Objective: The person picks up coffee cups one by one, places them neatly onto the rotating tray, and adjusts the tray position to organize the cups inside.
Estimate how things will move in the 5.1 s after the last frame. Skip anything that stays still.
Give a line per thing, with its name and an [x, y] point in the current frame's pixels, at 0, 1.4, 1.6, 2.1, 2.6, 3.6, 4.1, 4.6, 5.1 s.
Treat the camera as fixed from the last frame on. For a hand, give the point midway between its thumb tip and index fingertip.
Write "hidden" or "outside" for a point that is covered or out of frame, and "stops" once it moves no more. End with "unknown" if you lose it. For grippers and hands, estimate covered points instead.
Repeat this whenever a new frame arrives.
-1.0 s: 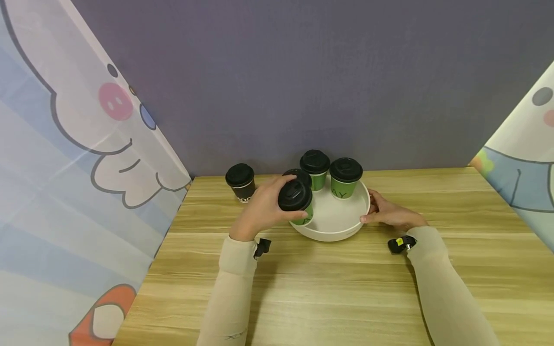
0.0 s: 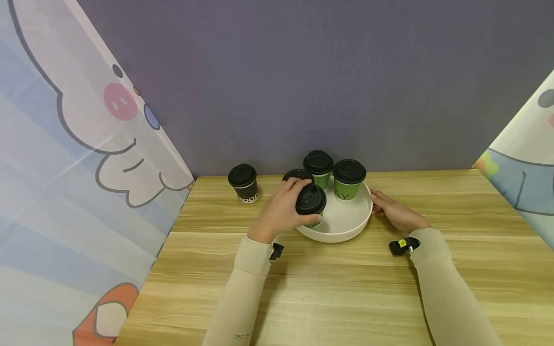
green coffee cup with black lid: [311, 206] [317, 208] [317, 208] [313, 207] [307, 204] [298, 195] stops
left hand: [317, 201] [323, 204] [323, 203] [320, 201] [311, 196] [249, 177] [249, 180] [251, 184] [252, 188]
right hand: [372, 193] [373, 197] [373, 198] [372, 199] [371, 203] [369, 207] [371, 202] [373, 196] [372, 197]

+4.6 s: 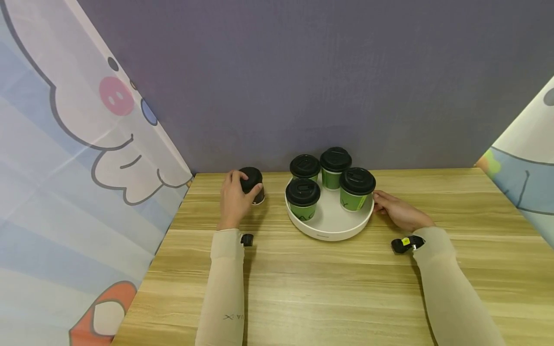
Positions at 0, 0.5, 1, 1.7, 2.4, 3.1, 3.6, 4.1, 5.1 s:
black coffee cup with black lid: [252, 185] [254, 186] [254, 186] [253, 190] [255, 191] [267, 195] [283, 198] [300, 199] [323, 204]
left hand: [251, 182] [253, 186] [251, 180] [250, 176] [255, 179] [268, 183] [287, 187] [308, 192] [333, 200]

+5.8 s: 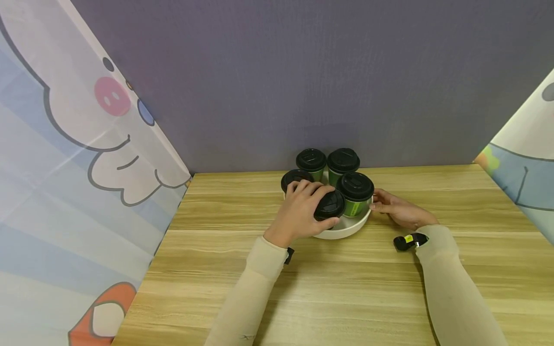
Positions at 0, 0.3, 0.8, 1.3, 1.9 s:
left hand: [339, 206] [339, 207] [338, 205] [337, 206] [310, 185]

